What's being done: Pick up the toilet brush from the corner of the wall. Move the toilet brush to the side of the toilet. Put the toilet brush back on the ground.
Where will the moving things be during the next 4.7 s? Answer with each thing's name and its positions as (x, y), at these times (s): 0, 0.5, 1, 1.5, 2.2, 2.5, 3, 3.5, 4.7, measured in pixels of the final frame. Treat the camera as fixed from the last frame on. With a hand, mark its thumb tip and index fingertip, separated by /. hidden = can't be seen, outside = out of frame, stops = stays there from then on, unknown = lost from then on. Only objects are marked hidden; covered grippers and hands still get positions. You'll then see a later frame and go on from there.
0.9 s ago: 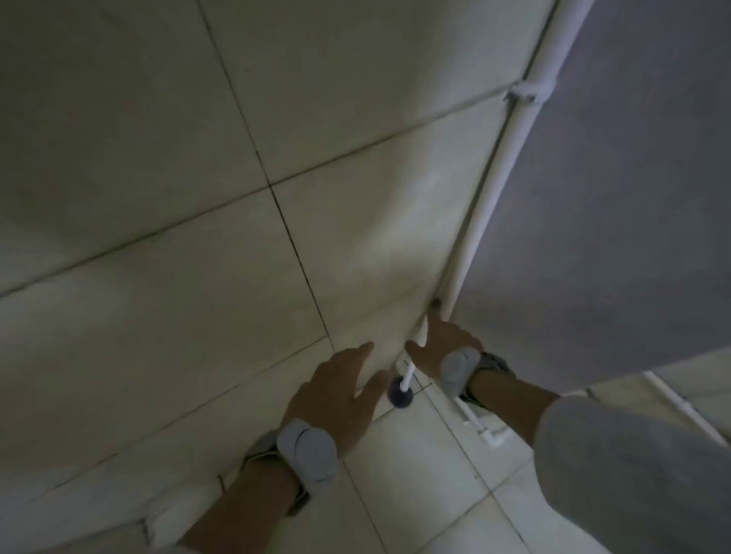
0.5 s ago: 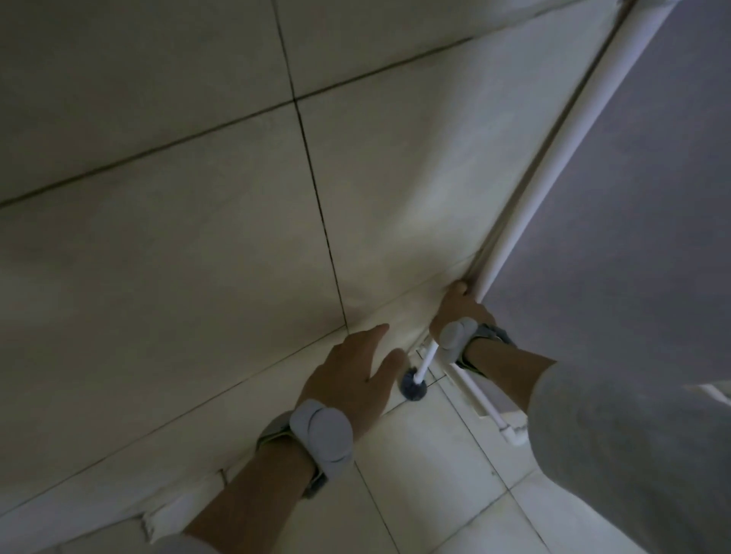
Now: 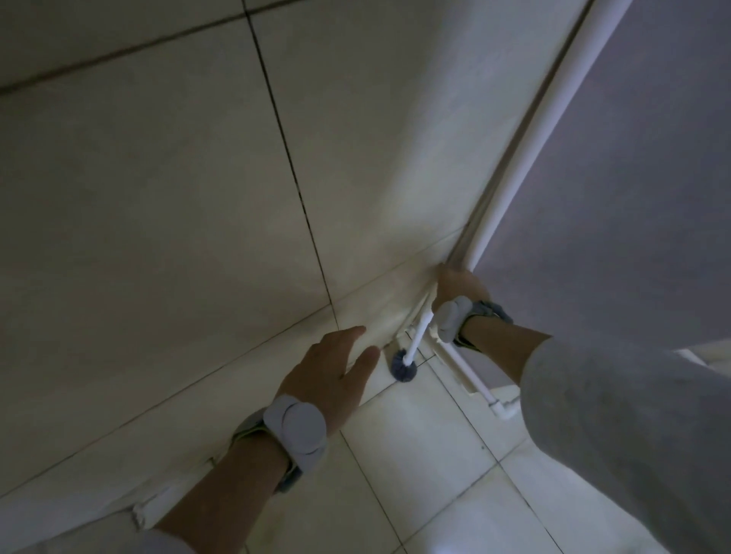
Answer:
toilet brush with white handle and dark head: (420, 331) (426, 360) (469, 408) outside outside outside outside outside outside
left hand: (373, 346)/(366, 322) (380, 370)/(376, 347) (446, 411)/(458, 410) outside/(607, 508) outside outside outside outside outside
right hand: (448, 289)/(448, 288) (442, 339)/(440, 331) (484, 397)/(467, 381) outside/(650, 553) outside outside outside outside outside

